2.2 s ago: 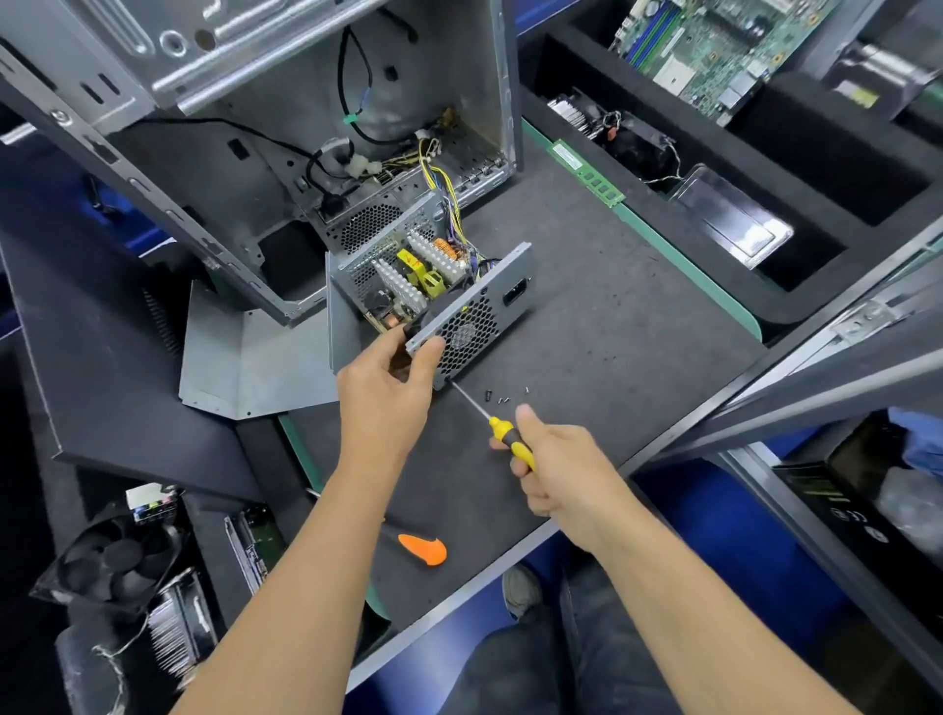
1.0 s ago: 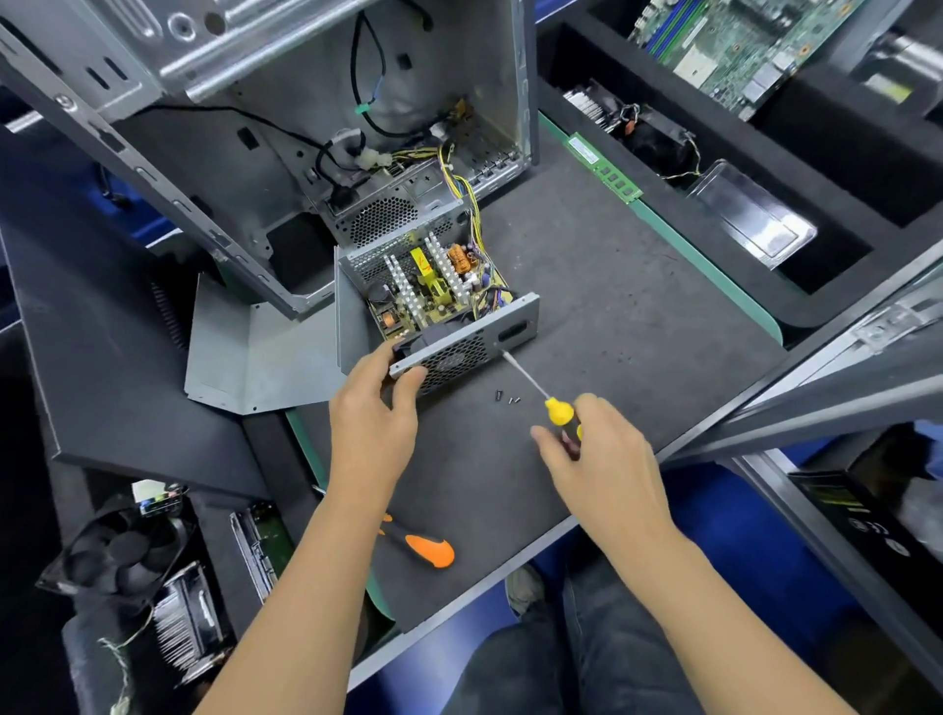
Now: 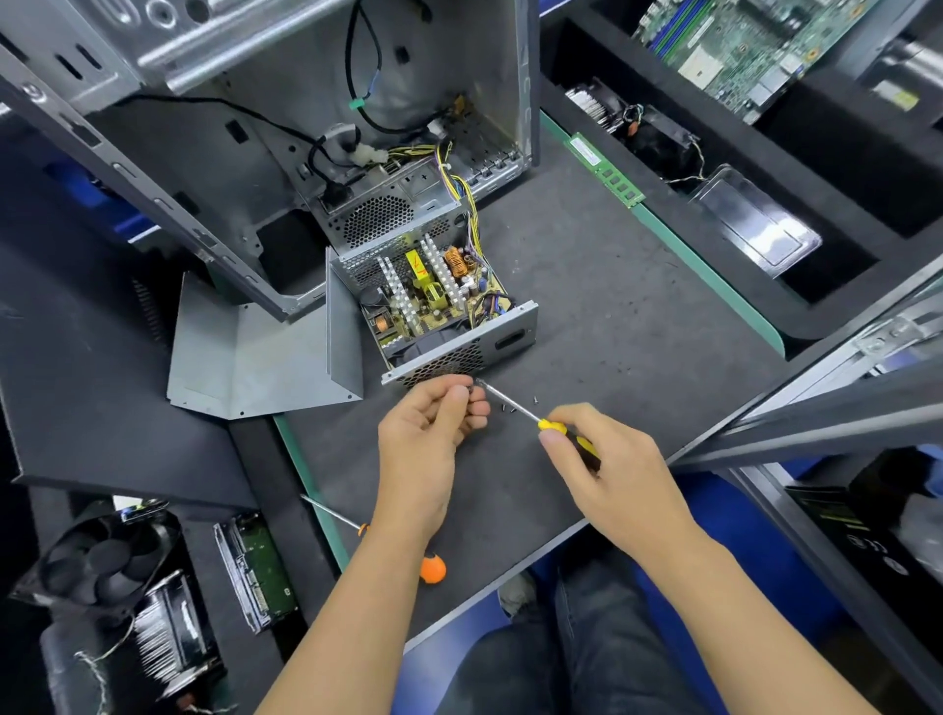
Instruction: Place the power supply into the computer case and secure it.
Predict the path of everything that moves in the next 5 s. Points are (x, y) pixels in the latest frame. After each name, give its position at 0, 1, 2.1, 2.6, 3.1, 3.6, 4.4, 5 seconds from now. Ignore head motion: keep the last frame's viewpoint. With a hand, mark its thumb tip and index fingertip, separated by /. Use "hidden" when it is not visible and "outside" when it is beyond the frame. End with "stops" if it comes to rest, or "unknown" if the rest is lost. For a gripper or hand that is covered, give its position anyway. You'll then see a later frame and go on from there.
power supply unit with circuit board and wires: (430, 305) (430, 305) (434, 296) (436, 291) (435, 293) (437, 288) (442, 280) (440, 276)
yellow and black screwdriver: (550, 426) (534, 439) (534, 438) (525, 428) (526, 431) (531, 429) (549, 406) (535, 417)
small black screw: (479, 383) (470, 399) (489, 380) (487, 365) (487, 366) (488, 364) (497, 354) (495, 353)
left hand: (459, 391)/(474, 383) (459, 390)/(476, 385) (470, 336)/(448, 309) (474, 317)/(449, 291) (473, 321)/(451, 295) (472, 317)/(450, 290) (479, 299)/(459, 292) (479, 297)/(460, 293)
right hand: (549, 433)/(551, 436) (539, 439)/(536, 454) (540, 440)/(533, 455) (532, 427)/(525, 447) (510, 434)/(521, 434) (524, 447)/(542, 433) (537, 421)/(557, 428) (540, 403)/(525, 421)

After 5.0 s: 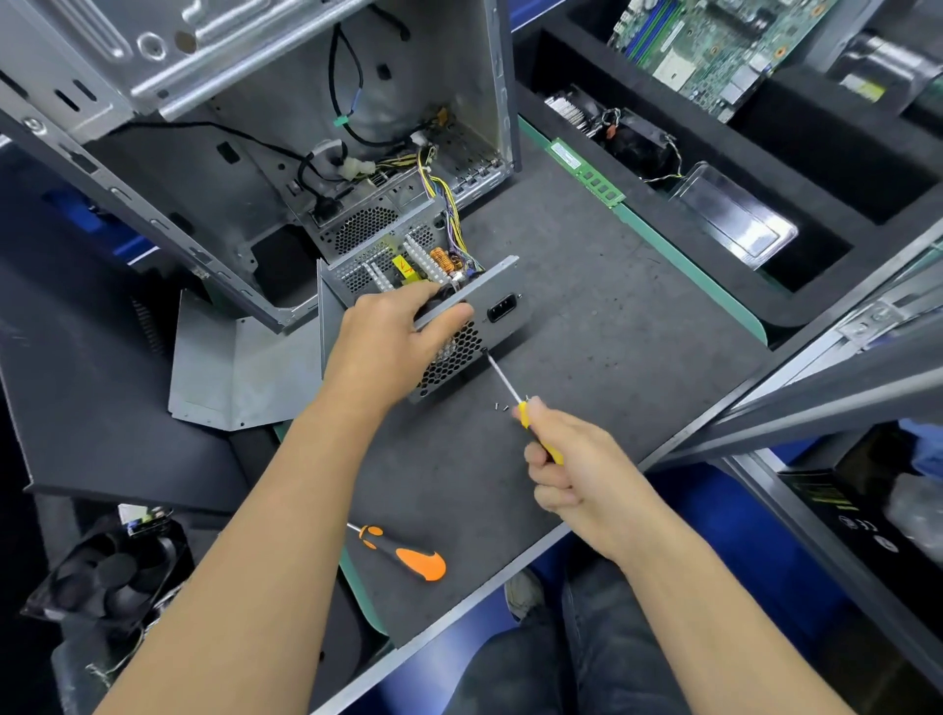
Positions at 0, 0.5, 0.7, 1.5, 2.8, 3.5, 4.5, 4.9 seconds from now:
power supply unit with circuit board and wires: (427, 280) (430, 283) (426, 283) (422, 294) (447, 328) stops
gray metal power supply cover: (248, 369) (248, 369) (248, 369) (248, 369) (282, 329) (410, 244) (513, 260) (417, 250)
yellow and black screwdriver: (526, 413) (536, 398) (525, 414) (513, 408) (586, 330) (573, 223) (665, 196) (555, 238)
left hand: (465, 299)/(448, 297) (465, 305)/(450, 293) (462, 303)/(446, 292) (465, 322)/(446, 308) (245, 332)/(266, 333) (303, 310)/(311, 289) (263, 249)/(300, 268) (457, 343)/(280, 212)
right hand: (530, 399)/(517, 417) (528, 407)/(529, 416) (532, 393)/(503, 413) (518, 401)/(513, 421) (569, 336)/(563, 333) (514, 226)/(524, 264) (589, 227)/(645, 219) (482, 267)/(518, 267)

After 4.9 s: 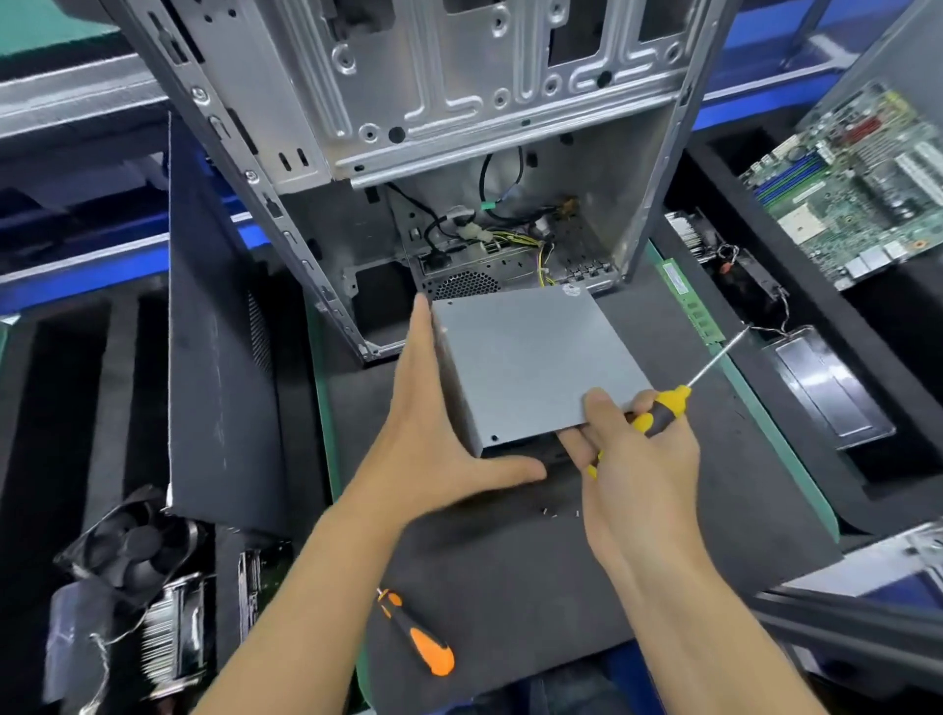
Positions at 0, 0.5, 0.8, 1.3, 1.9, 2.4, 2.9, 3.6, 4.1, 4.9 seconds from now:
gray metal power supply cover: (533, 366) (553, 380) (546, 375) (534, 367) (530, 364) (518, 364) (509, 377) (507, 384) stops
yellow and black screwdriver: (672, 401) (685, 340) (646, 307) (585, 257) (582, 263) (582, 280) (597, 300) (582, 278) (578, 271) (607, 363)
left hand: (547, 471)/(422, 295) (495, 336)/(474, 316) unknown
right hand: (587, 397)/(626, 415) (638, 331)/(658, 380) unknown

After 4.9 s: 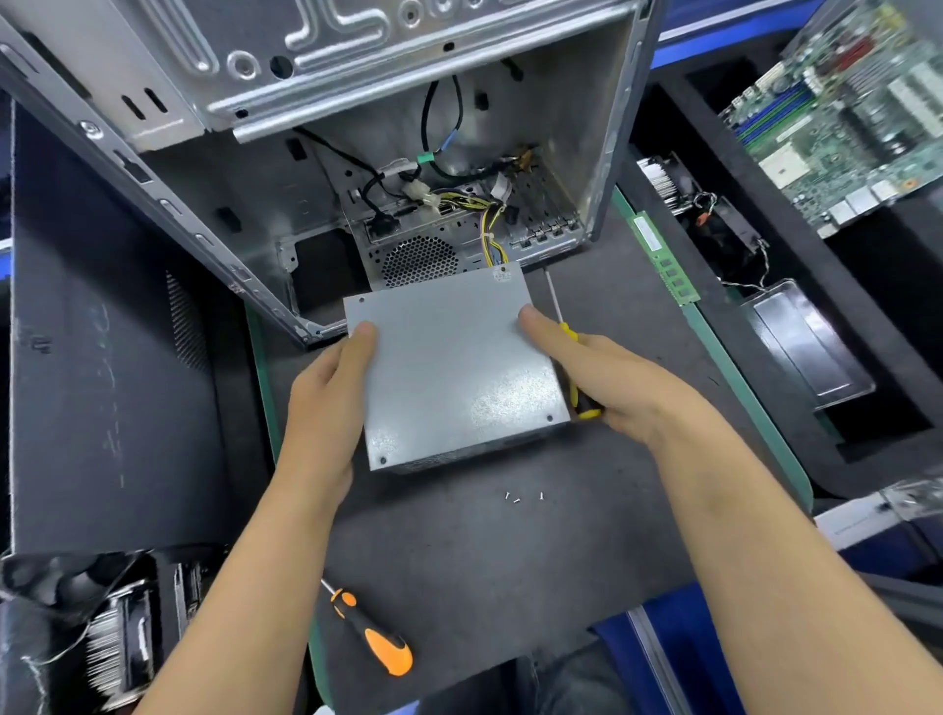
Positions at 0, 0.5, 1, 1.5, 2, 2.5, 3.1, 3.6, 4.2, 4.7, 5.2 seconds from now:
power supply unit with circuit board and wires: (469, 451) (459, 463) (473, 466) (488, 469) (491, 459) (489, 461) (490, 467) (490, 474) hidden hidden hidden
gray metal power supply cover: (457, 369) (451, 374) (417, 382) (409, 388) (399, 389) (400, 393) (398, 388) (401, 390) (405, 395) (402, 395) (407, 417)
yellow and black screwdriver: (567, 335) (555, 333) (584, 336) (575, 315) (545, 300) (539, 316) (543, 321) (542, 321) (547, 318) (563, 311) (540, 359)
left hand: (374, 330)/(399, 334) (371, 326)/(386, 380) (366, 294)/(385, 343) (505, 434)/(386, 273) (468, 436)/(396, 273) (464, 445)/(429, 286) (463, 437)/(436, 291) (472, 433)/(442, 305) (471, 432)/(449, 310) (503, 412)/(445, 299) (441, 390)/(376, 315)
right hand: (520, 311)/(512, 351) (505, 321)/(510, 367) (534, 358)/(561, 374) (514, 335)/(554, 344) (496, 345)/(531, 330) (496, 357)/(527, 349) (496, 361)/(528, 348) (495, 357)/(530, 351) (494, 355)/(534, 347) (507, 325)/(551, 340) (473, 398)/(493, 373)

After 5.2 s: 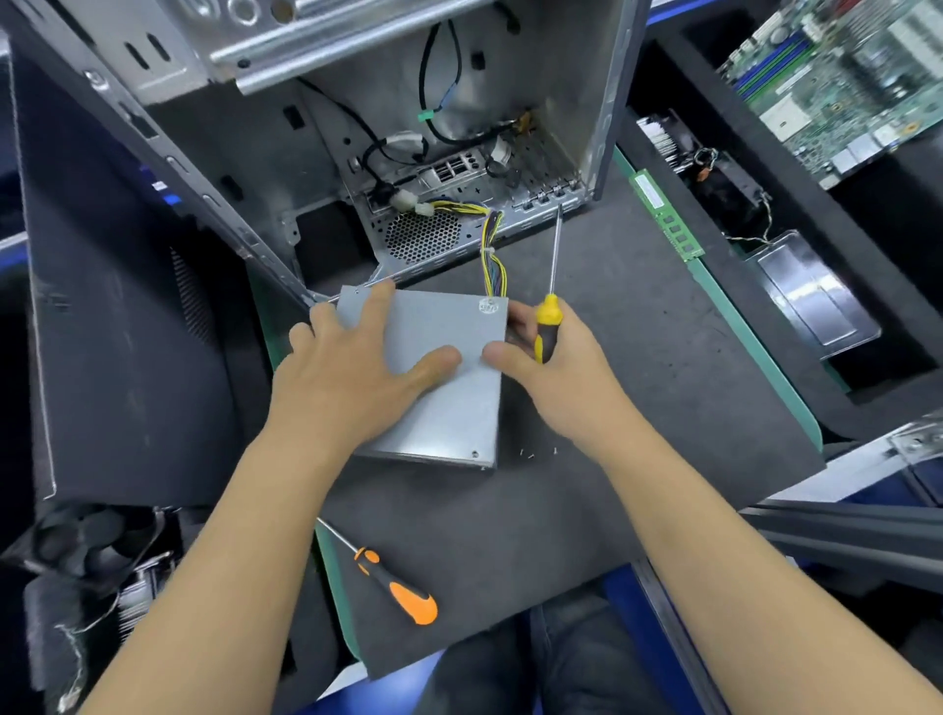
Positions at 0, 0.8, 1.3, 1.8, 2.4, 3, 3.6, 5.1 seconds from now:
yellow and black screwdriver: (550, 311) (531, 310) (533, 308) (586, 430) (522, 222) (487, 262) (494, 251) (580, 207)
left hand: (453, 346)/(384, 278) (455, 463)/(460, 297) (463, 454)/(462, 292) (472, 455)/(462, 295) (474, 457)/(462, 297) (473, 458)/(460, 303) (473, 458)/(458, 303) (466, 323)/(450, 313)
right hand: (484, 353)/(503, 328) (473, 329)/(496, 315) (483, 334)/(495, 318) (554, 445)/(573, 444) (483, 264)/(510, 258) (465, 280)/(479, 274) (468, 284)/(480, 278) (587, 200)/(602, 186)

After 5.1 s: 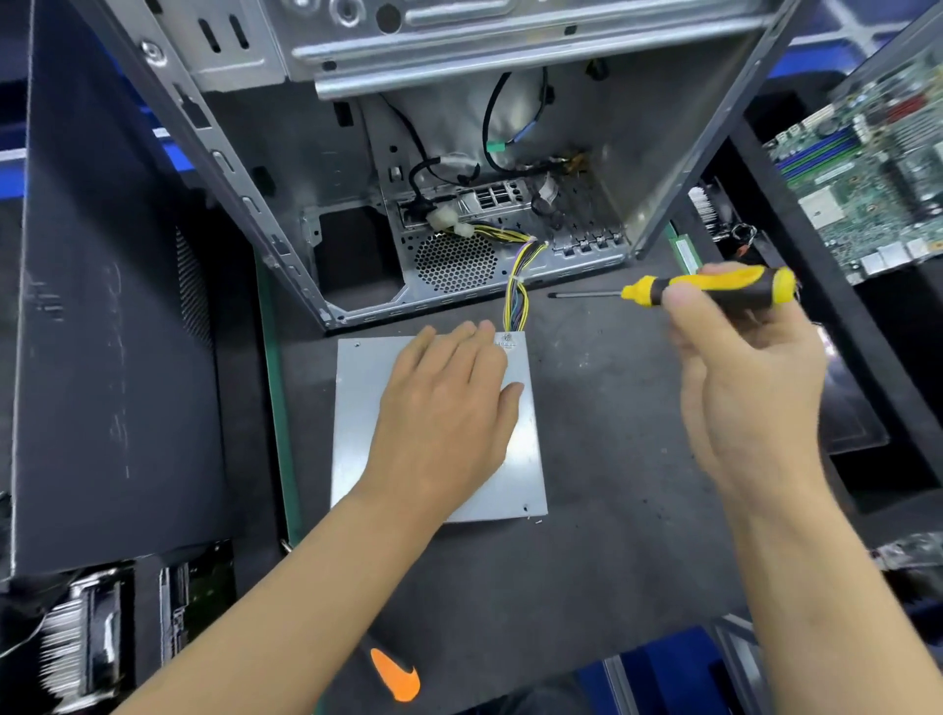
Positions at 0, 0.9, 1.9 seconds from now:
yellow and black screwdriver: (663, 290) (592, 251) (581, 256)
left hand: (504, 378)/(484, 360) (511, 381)/(496, 341) (513, 381)/(497, 342)
right hand: (672, 284)/(695, 276) (605, 220)/(598, 220) (536, 237)/(597, 232)

